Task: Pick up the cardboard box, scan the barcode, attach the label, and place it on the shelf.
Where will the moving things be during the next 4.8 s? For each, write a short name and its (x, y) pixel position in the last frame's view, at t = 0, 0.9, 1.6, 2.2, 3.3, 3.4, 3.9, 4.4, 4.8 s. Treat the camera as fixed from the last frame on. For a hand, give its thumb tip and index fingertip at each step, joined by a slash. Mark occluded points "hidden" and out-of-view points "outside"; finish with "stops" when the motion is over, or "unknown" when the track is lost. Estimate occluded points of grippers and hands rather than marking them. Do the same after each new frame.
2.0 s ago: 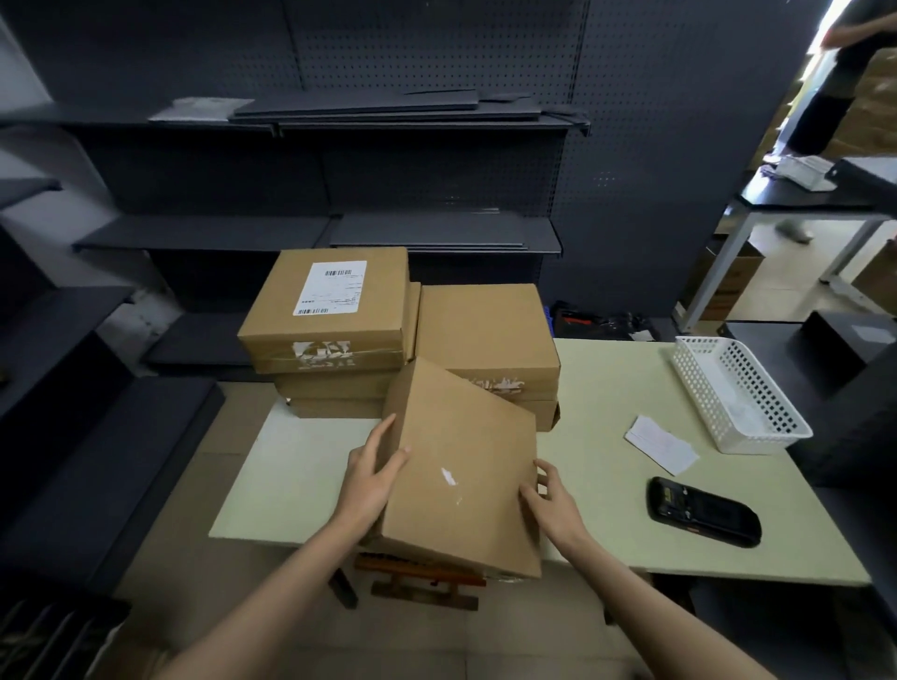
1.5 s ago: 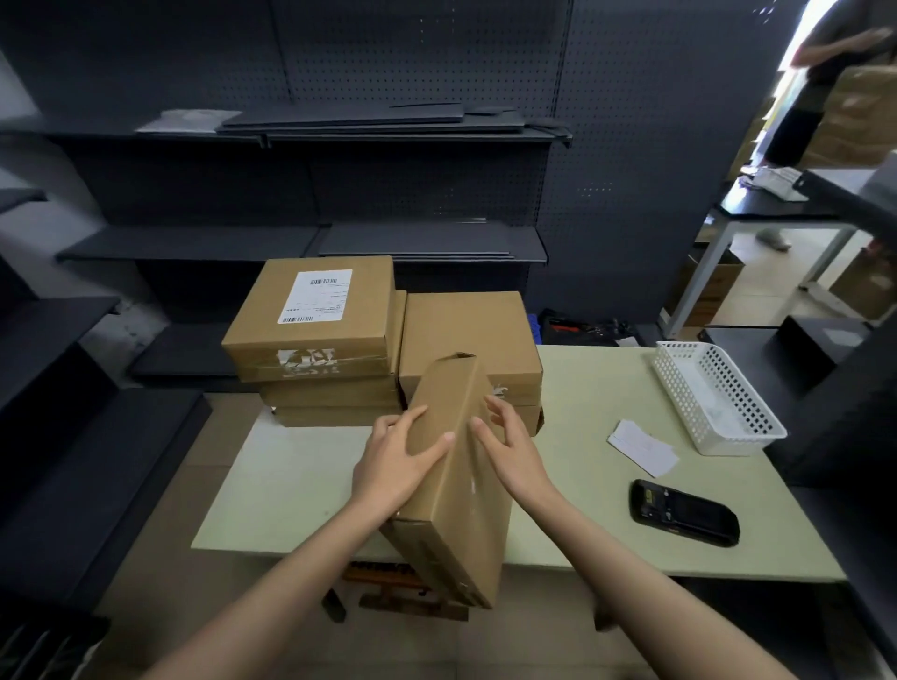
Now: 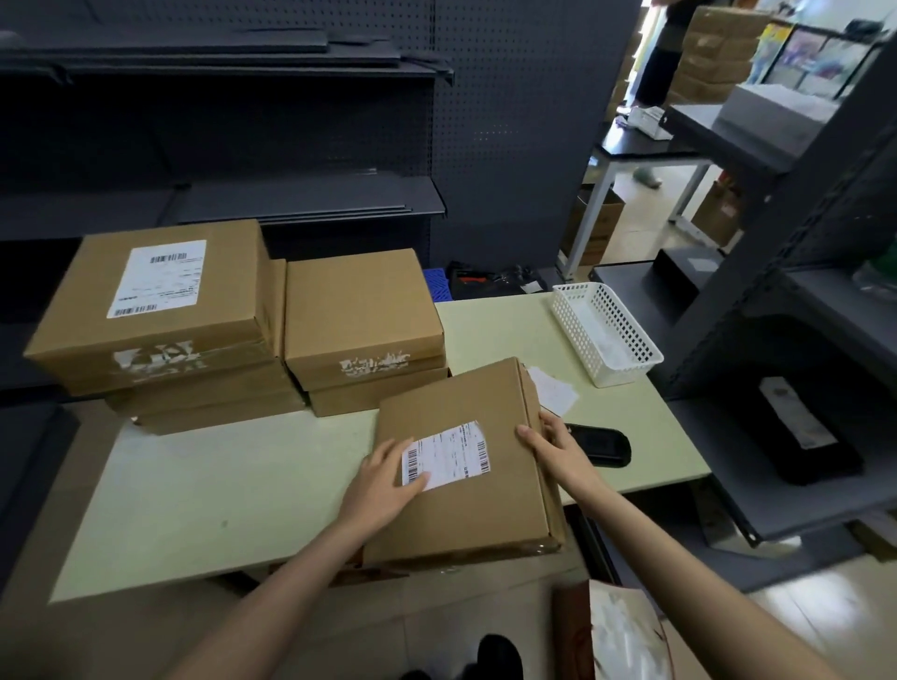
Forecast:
cardboard box with shipping label: (462, 467) (444, 470) (444, 470) (473, 480) (395, 490) (384, 492) (330, 494) (345, 495) (339, 496)
black handheld barcode scanner: (591, 444) (591, 444) (580, 442) (575, 446) (548, 457) (541, 456) (512, 459) (499, 468) (489, 474)
left hand: (426, 471)/(411, 434) (412, 477)/(366, 447) (413, 481)/(357, 461) (441, 488)/(392, 469) (339, 486)/(311, 449) (329, 482)/(296, 445) (296, 468)/(264, 418) (329, 463)/(304, 408) (322, 466)/(293, 413)
right hand: (516, 426)/(533, 412) (499, 436)/(498, 420) (581, 466)/(581, 425) (575, 472)/(572, 430) (547, 488)/(549, 436) (540, 488)/(542, 433) (512, 495)/(511, 432) (501, 511)/(497, 443) (490, 517)/(487, 448)

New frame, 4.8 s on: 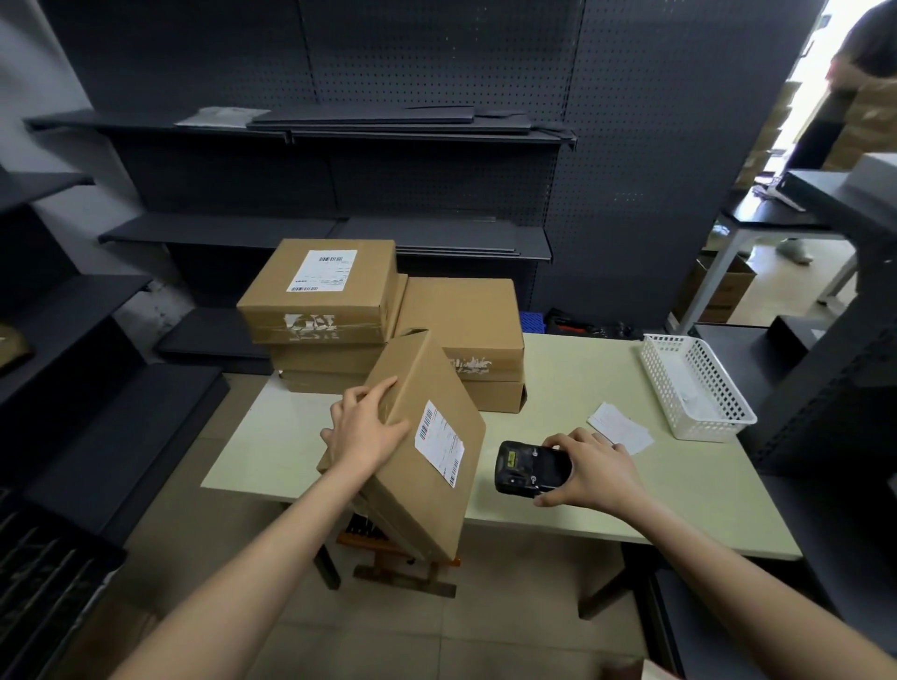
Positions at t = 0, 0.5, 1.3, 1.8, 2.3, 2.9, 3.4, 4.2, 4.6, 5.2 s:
cardboard box with shipping label: (412, 444) (407, 446) (490, 466) (509, 469) stops
black handheld barcode scanner: (540, 470) (527, 462) (615, 465) (634, 472) (628, 467) (645, 476) stops
white sticker label with red stamp: (621, 428) (621, 428) (621, 428) (621, 428) (621, 428) (618, 424) (617, 419) (578, 392) (530, 405) (504, 411)
left hand: (404, 417)/(392, 374) (396, 418)/(381, 378) (432, 454)/(420, 435) (475, 458)/(439, 428) (492, 450)/(457, 437) (490, 454)/(455, 442) (490, 453)/(455, 438) (503, 438)/(485, 431) (508, 406)/(504, 409) (472, 405)/(475, 408)
right hand: (532, 500)/(542, 445) (517, 491)/(530, 437) (601, 496)/(622, 452) (626, 502)/(641, 464) (620, 499)/(631, 461) (628, 434)/(638, 416) (627, 433)/(635, 416) (590, 408)/(592, 387) (544, 425)/(547, 399) (534, 429)/(535, 412)

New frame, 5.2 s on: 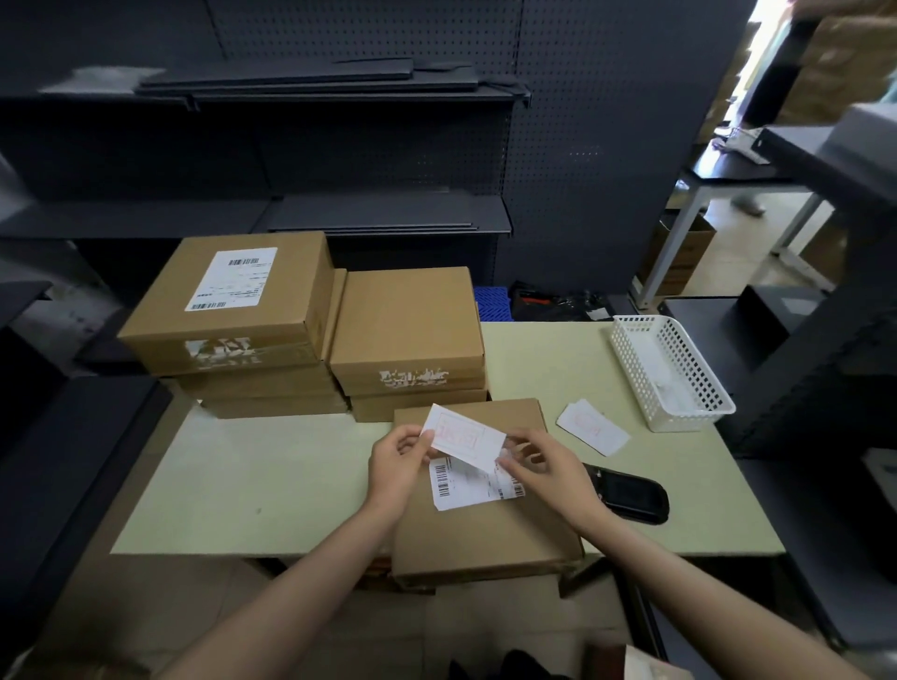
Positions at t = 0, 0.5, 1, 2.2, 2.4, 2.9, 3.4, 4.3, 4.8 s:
white sticker label with red stamp: (464, 437) (459, 442) (467, 443) (483, 473) (481, 472) (485, 465) (468, 449) (545, 410) (580, 386)
translucent label backing paper: hidden hidden hidden hidden hidden (499, 454) (514, 457) (660, 406) (679, 396)
left hand: (427, 434)/(430, 436) (421, 437)/(426, 440) (428, 437)/(432, 439) (482, 465)/(485, 462) (479, 471)/(484, 470) (466, 465)/(471, 466) (424, 442)/(427, 444) (509, 410)/(510, 416) (549, 392)/(547, 399)
right hand: (500, 460)/(500, 438) (508, 443)/(505, 449) (510, 446)/(509, 450) (485, 466)/(485, 474) (485, 471)/(485, 476) (494, 471)/(494, 475) (551, 464)/(549, 468) (681, 412)/(677, 416) (708, 370)/(708, 380)

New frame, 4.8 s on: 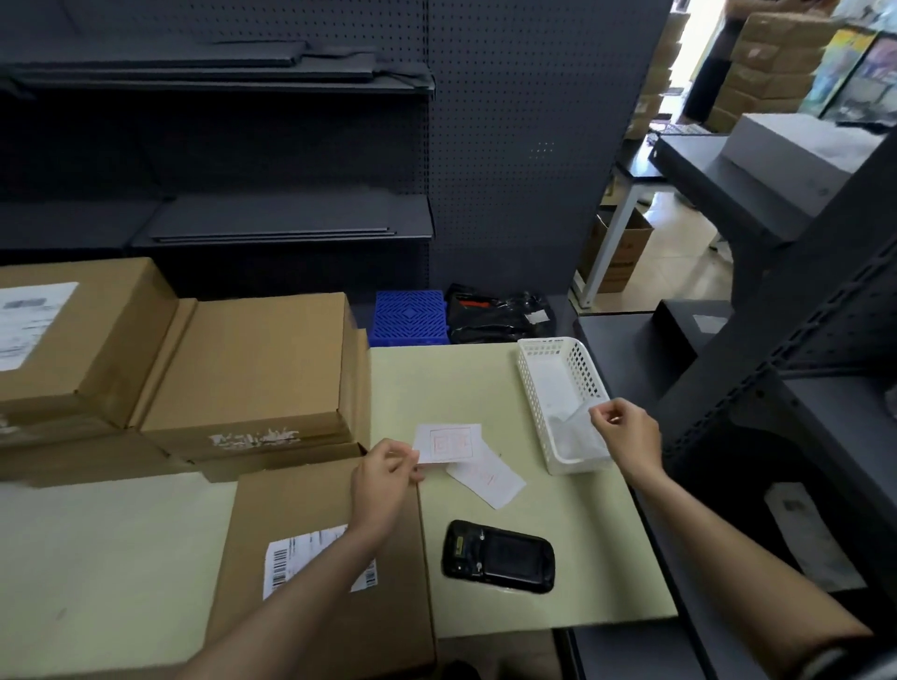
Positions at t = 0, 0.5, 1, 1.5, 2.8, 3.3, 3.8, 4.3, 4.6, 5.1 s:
cardboard box with shipping label: (325, 568) (325, 568) (325, 568) (325, 568) (325, 568) (325, 568) (324, 581) (313, 593) (226, 638) outside
white sticker label with red stamp: (448, 443) (428, 448) (350, 489) (332, 482) (330, 490) (330, 489) (329, 491) (317, 493) (225, 510) outside
left hand: (412, 452)/(409, 462) (394, 462)/(393, 470) (310, 487)/(309, 503) (297, 474)/(288, 489) (299, 506)/(310, 477) (281, 505)/(288, 486) (248, 531)/(247, 514) (214, 550)/(209, 524) (83, 608)/(69, 573) outside
right hand: (596, 413)/(595, 424) (485, 423)/(484, 433) (392, 476)/(391, 482) (373, 469)/(378, 477) (353, 505)/(351, 473) (374, 499)/(371, 468) (400, 509)/(411, 488) (397, 509)/(403, 484) (340, 503)/(347, 471) outside

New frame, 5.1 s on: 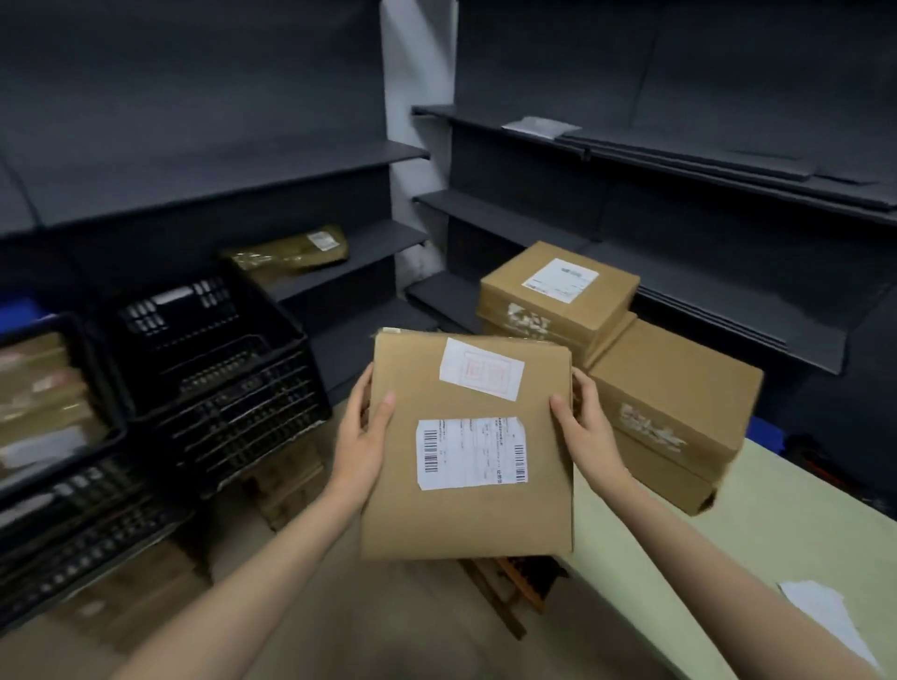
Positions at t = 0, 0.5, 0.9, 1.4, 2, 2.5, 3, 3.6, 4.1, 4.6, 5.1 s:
cardboard box with shipping label: (469, 446) (202, 411) (23, 428) outside outside outside outside outside outside hidden hidden
white sticker label with red stamp: (482, 369) (239, 343) (64, 358) outside outside outside outside hidden hidden hidden hidden
left hand: (392, 392)/(377, 364) (122, 372)/(109, 344) outside outside outside outside outside outside (68, 396)/(54, 388) (239, 353)/(232, 356) (398, 366)/(409, 358)
right hand: (552, 394)/(566, 364) (277, 312)/(285, 301) (96, 326)/(106, 326) outside outside outside outside (28, 454)/(33, 441) (116, 371)/(120, 371) (279, 360)/(279, 354) (454, 398)/(450, 387)

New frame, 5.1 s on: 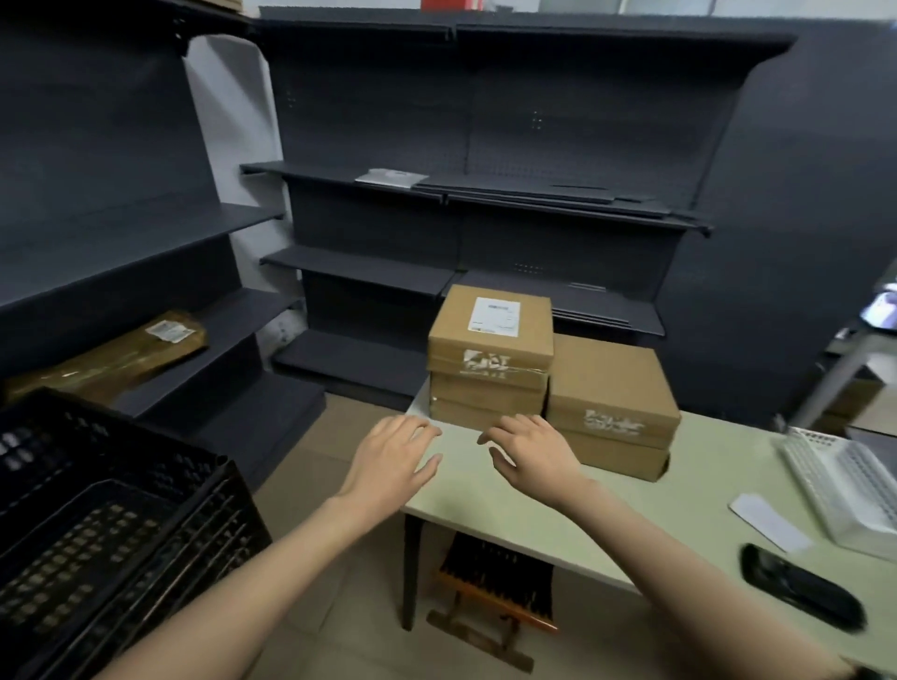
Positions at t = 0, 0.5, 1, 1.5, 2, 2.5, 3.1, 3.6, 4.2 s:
cardboard box with shipping label and torn tape: (492, 332) (492, 332) (492, 332) (495, 340) (495, 342) (517, 339) (657, 462) (718, 546) (724, 516)
left hand: (437, 455)/(433, 442) (485, 387)/(480, 370) (481, 319)/(479, 301) (468, 313)/(459, 295) (461, 314)/(440, 299) (472, 310)/(463, 295) (605, 413)/(589, 385) (665, 485)/(647, 446) (685, 461)/(668, 417)
right hand: (496, 466)/(487, 456) (545, 401)/(534, 381) (532, 327)/(532, 318) (540, 320)/(553, 309) (542, 324)/(552, 319) (568, 328)/(582, 317) (740, 480)/(760, 460) (816, 576)/(840, 559) (814, 534)/(833, 524)

